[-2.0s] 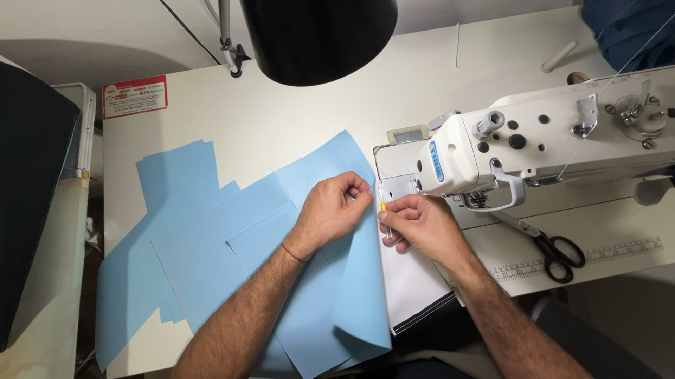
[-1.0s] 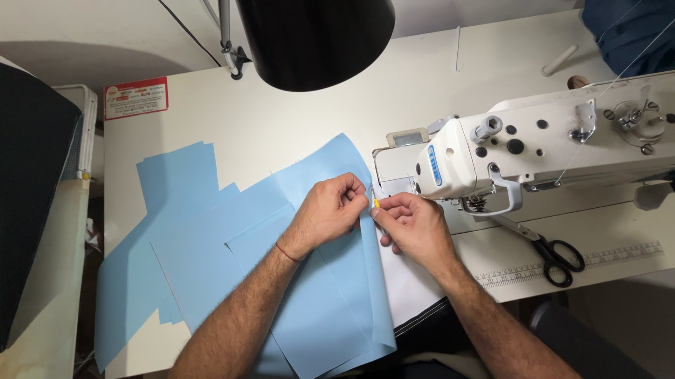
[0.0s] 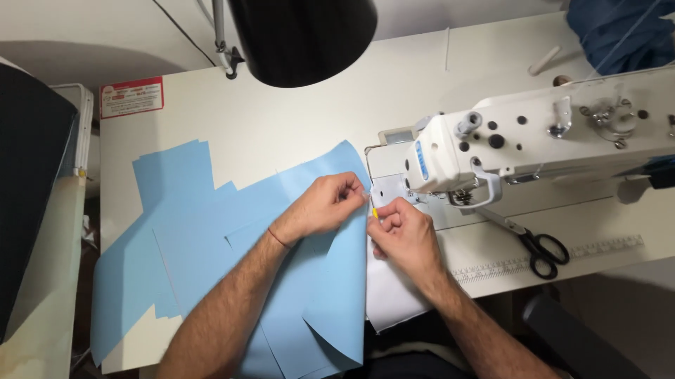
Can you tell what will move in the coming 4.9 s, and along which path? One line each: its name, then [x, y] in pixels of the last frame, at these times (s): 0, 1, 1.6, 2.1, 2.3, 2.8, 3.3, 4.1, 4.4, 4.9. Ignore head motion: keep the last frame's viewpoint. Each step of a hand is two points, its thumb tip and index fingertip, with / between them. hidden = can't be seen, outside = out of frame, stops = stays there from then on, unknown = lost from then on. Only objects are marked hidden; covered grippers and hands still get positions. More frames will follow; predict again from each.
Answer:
yellow seam ripper: [376, 214] [379, 212] [374, 216] [372, 214] [370, 213] [370, 216] [370, 216] [366, 212] [362, 212] [361, 207]
light blue fabric panel: [329, 268] [325, 264] [303, 272] [303, 268] [301, 265] [304, 266] [303, 265] [303, 264] [299, 267] [296, 268]
white fabric piece: [392, 290] [392, 290] [381, 292] [374, 283] [370, 280] [380, 288] [379, 286] [378, 288] stops
right hand: [373, 221]/[378, 219] [377, 221]/[378, 219] [371, 221]/[377, 220] [371, 219]/[377, 220] [368, 216]/[376, 220] [370, 221]/[362, 224] [368, 221]/[362, 226] [367, 216]/[360, 220] [365, 216]/[357, 219] [366, 210]/[357, 211]

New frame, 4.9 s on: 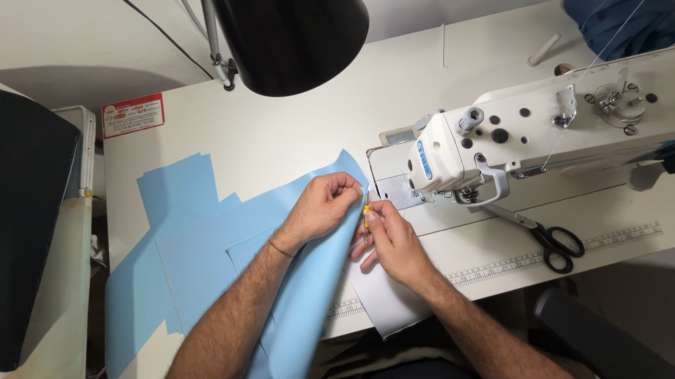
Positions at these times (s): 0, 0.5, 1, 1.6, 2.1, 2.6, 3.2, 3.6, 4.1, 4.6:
yellow seam ripper: [366, 211] [393, 218] [434, 255] [411, 261] [397, 249] [399, 242] [388, 241] [385, 241] [379, 239] [375, 246]
light blue fabric panel: [304, 276] [301, 282] [311, 318] [307, 325] [310, 318] [320, 318] [326, 314] [326, 311] stops
white fabric piece: [382, 295] [394, 273] [418, 278] [412, 299] [407, 295] [405, 292] [403, 311] [410, 305] [400, 310] [400, 311]
left hand: [357, 193]/[363, 196] [358, 197]/[356, 200] [387, 238]/[372, 239] [378, 233]/[370, 241] [375, 228]/[370, 237] [377, 230]/[371, 238] [363, 224]/[358, 235] stops
right hand: [371, 213]/[362, 215] [396, 219]/[388, 229] [437, 252]/[446, 259] [405, 250]/[404, 261] [402, 255]/[399, 263] [407, 244]/[400, 246] [388, 249]/[394, 244] [384, 252]/[386, 240] [381, 248]/[388, 244] [373, 253]/[380, 252]

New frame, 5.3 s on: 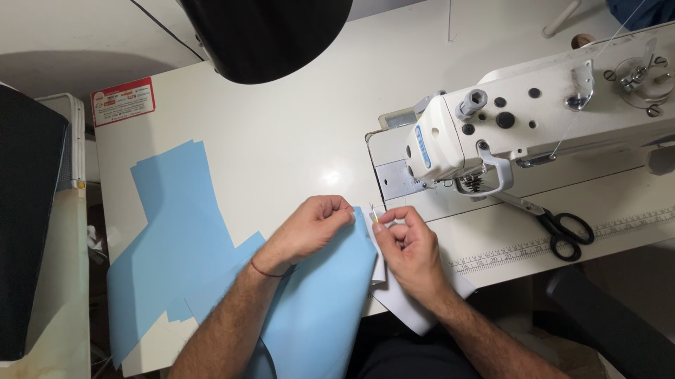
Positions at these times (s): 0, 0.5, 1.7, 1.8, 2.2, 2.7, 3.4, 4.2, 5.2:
yellow seam ripper: [379, 225] [386, 220] [378, 234] [376, 234] [378, 233] [372, 230] [394, 208] [388, 230] [401, 238]
light blue fabric panel: [319, 298] [318, 297] [317, 298] [318, 297] [317, 297] [316, 294] [312, 300] [312, 320] [310, 318]
white fabric piece: [399, 297] [408, 292] [399, 289] [400, 289] [399, 291] [397, 294] [401, 267] [395, 285] [393, 285]
left hand: [351, 214]/[347, 225] [353, 215]/[345, 226] [348, 217]/[343, 227] [348, 217]/[344, 228] [349, 216]/[344, 230] [346, 214]/[342, 226] [339, 226]/[335, 232] [356, 231]/[350, 242] [359, 228]/[355, 242]
right hand: [381, 227]/[383, 223] [389, 230]/[387, 218] [382, 239]/[383, 238] [380, 240]/[381, 238] [378, 238]/[381, 238] [372, 234]/[373, 230] [399, 213]/[401, 202] [398, 233]/[390, 226] [421, 230]/[409, 234]

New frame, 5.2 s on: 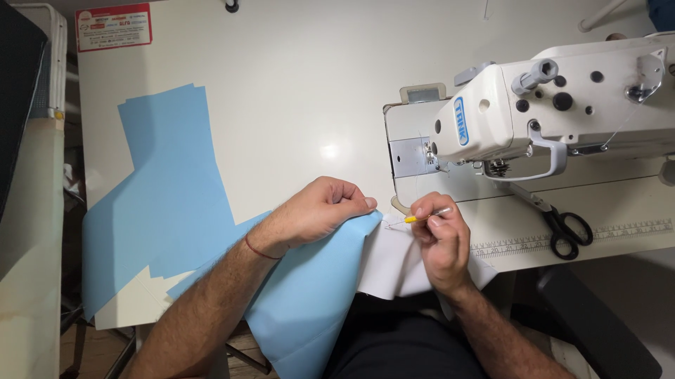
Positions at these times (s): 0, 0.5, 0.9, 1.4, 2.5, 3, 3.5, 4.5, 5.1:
yellow seam ripper: [412, 219] [412, 208] [399, 205] [400, 209] [404, 218] [407, 216] [399, 214] [412, 197] [401, 206]
left hand: [369, 203]/[362, 218] [371, 205]/[364, 219] [374, 209]/[367, 221] [371, 207]/[365, 221] [375, 236]/[362, 235] [379, 230]/[360, 226] [379, 220]/[363, 221] [380, 218]/[365, 220] [384, 225]/[367, 225]
right hand: [435, 212]/[421, 216] [427, 199]/[415, 184] [410, 197]/[421, 168] [404, 202]/[424, 176] [414, 210]/[431, 185] [417, 212]/[435, 186] [408, 205]/[424, 183] [425, 192]/[432, 167] [411, 198]/[408, 172]

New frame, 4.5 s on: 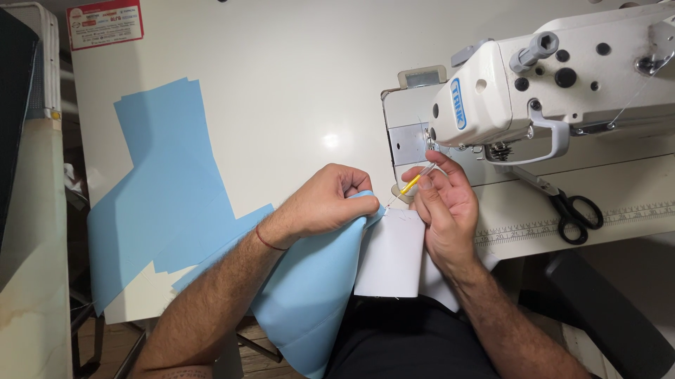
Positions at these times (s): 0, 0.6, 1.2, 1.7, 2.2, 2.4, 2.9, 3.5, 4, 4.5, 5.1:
yellow seam ripper: [411, 184] [399, 194] [391, 205] [401, 190] [390, 202] [413, 187] [413, 194] [410, 186] [395, 195] [406, 186] [408, 186]
left hand: [379, 207]/[364, 209] [382, 214]/[365, 214] [379, 214]/[365, 216] [373, 207]/[355, 208] [367, 203]/[353, 204] [360, 196]/[348, 200] [375, 201]/[362, 201] [367, 198]/[355, 198] [357, 191]/[346, 191] stops
right hand: [424, 179]/[431, 153] [410, 186]/[406, 159] [397, 194]/[393, 169] [411, 183]/[413, 159] [399, 192]/[398, 169] [426, 180]/[428, 157] [431, 190]/[436, 163] [425, 181]/[429, 157] [406, 187]/[408, 161] [423, 181]/[431, 162] [423, 181]/[431, 161]

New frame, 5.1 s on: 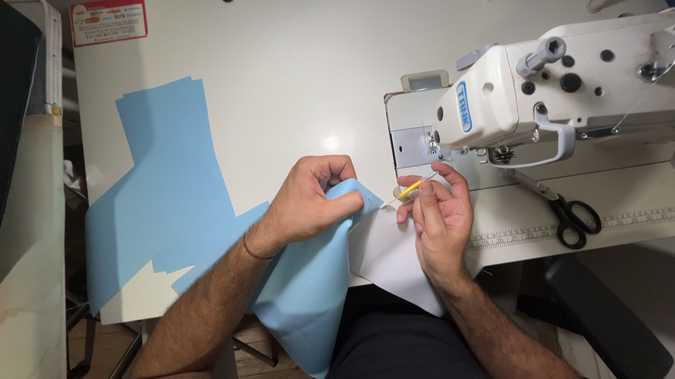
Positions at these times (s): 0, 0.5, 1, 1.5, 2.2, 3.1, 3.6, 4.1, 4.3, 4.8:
yellow seam ripper: [410, 189] [408, 190] [405, 190] [392, 195] [396, 192] [391, 180] stops
light blue fabric panel: [306, 279] [306, 280] [306, 283] [302, 285] [287, 299] [292, 293] stops
white fabric piece: [393, 261] [393, 261] [392, 263] [391, 269] [400, 280] [391, 258] [388, 257] stops
left hand: [361, 198]/[349, 198] [362, 200]/[351, 200] [362, 202]/[352, 203] [361, 209]/[350, 211] [344, 245]/[349, 230] [358, 220]/[355, 219] [359, 215]/[360, 212] [352, 214]/[354, 212] stops
right hand: [426, 185]/[434, 165] [425, 185]/[434, 166] [418, 184]/[427, 162] [399, 187]/[409, 160] [403, 186]/[407, 160] [398, 173]/[409, 146] [393, 174]/[403, 149] [398, 173]/[410, 151] stops

